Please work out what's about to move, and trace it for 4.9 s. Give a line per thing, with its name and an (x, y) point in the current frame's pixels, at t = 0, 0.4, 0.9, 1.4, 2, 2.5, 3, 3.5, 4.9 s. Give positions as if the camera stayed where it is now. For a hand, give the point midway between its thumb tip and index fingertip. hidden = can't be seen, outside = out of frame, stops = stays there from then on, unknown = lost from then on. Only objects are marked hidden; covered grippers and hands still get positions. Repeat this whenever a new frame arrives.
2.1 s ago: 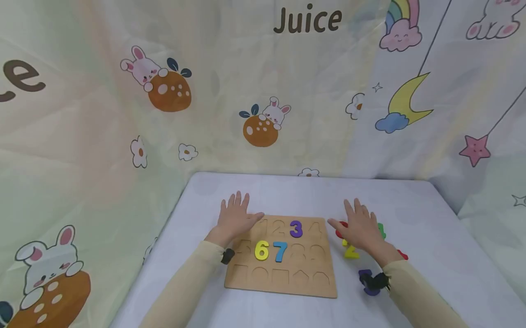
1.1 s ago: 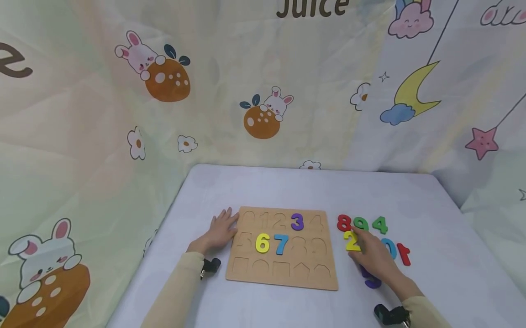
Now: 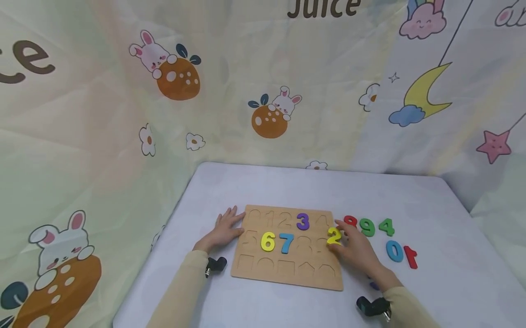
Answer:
yellow number 2: (334, 236) (322, 234) (310, 226) (301, 223) (292, 220) (289, 219) stops
right hand: (335, 234) (322, 232) (309, 225) (301, 222) (292, 220) (289, 218) (287, 218) (285, 218) (322, 216)

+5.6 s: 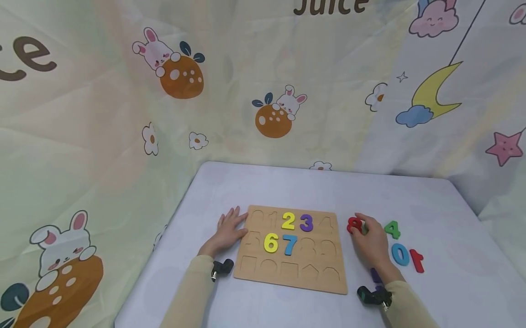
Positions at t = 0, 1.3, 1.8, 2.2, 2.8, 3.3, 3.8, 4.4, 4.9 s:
red number 8: (354, 225) (355, 225) (338, 226) (328, 230) (321, 236) (315, 242) (313, 244) (309, 247) (309, 246)
right hand: (358, 222) (361, 224) (344, 225) (332, 229) (325, 235) (318, 241) (317, 243) (313, 246) (312, 247)

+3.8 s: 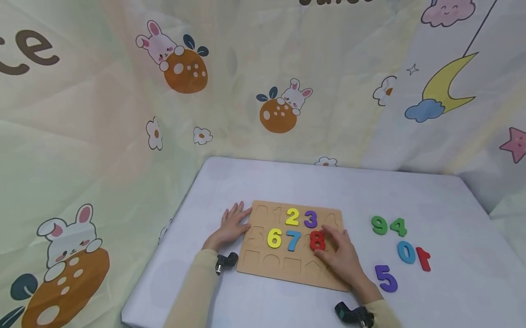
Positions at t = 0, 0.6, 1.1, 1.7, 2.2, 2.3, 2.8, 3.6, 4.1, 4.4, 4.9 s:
right hand: (321, 240) (317, 242) (316, 243) (316, 243) (315, 244) (316, 243) (330, 236) (376, 227) (386, 229) stops

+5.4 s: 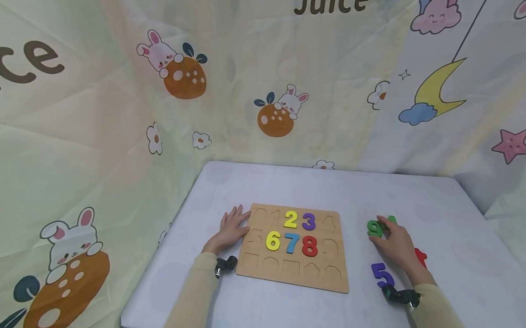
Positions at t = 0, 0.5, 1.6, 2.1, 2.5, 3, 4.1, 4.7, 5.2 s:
green number 9: (375, 229) (373, 229) (338, 239) (331, 242) (331, 245) stops
right hand: (378, 229) (374, 228) (339, 236) (334, 240) (333, 243) (332, 246) (332, 247) (353, 245) (391, 242)

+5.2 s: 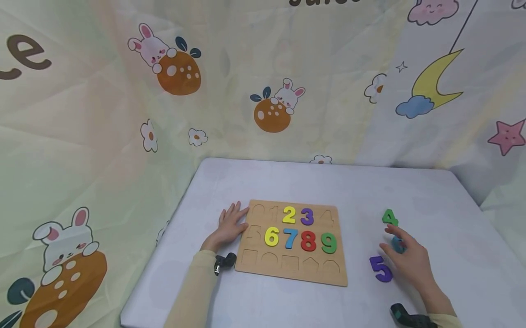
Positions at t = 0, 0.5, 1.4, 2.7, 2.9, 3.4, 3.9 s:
blue number 0: (399, 244) (401, 245) (400, 246) (381, 236) (369, 235) (350, 232) (344, 228)
right hand: (389, 236) (407, 241) (408, 244) (387, 233) (372, 231) (353, 229) (346, 226)

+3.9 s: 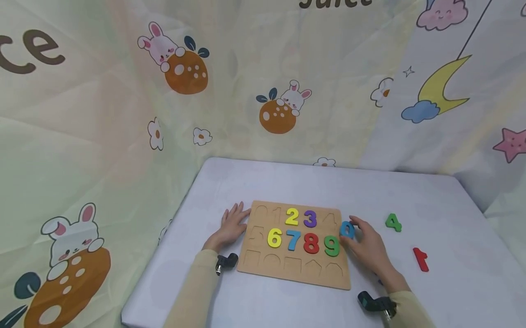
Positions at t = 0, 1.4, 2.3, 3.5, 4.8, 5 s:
blue number 0: (348, 231) (330, 223) (293, 216) (266, 217) (261, 213) (261, 213)
right hand: (350, 229) (330, 221) (292, 216) (264, 215) (260, 213) (265, 212)

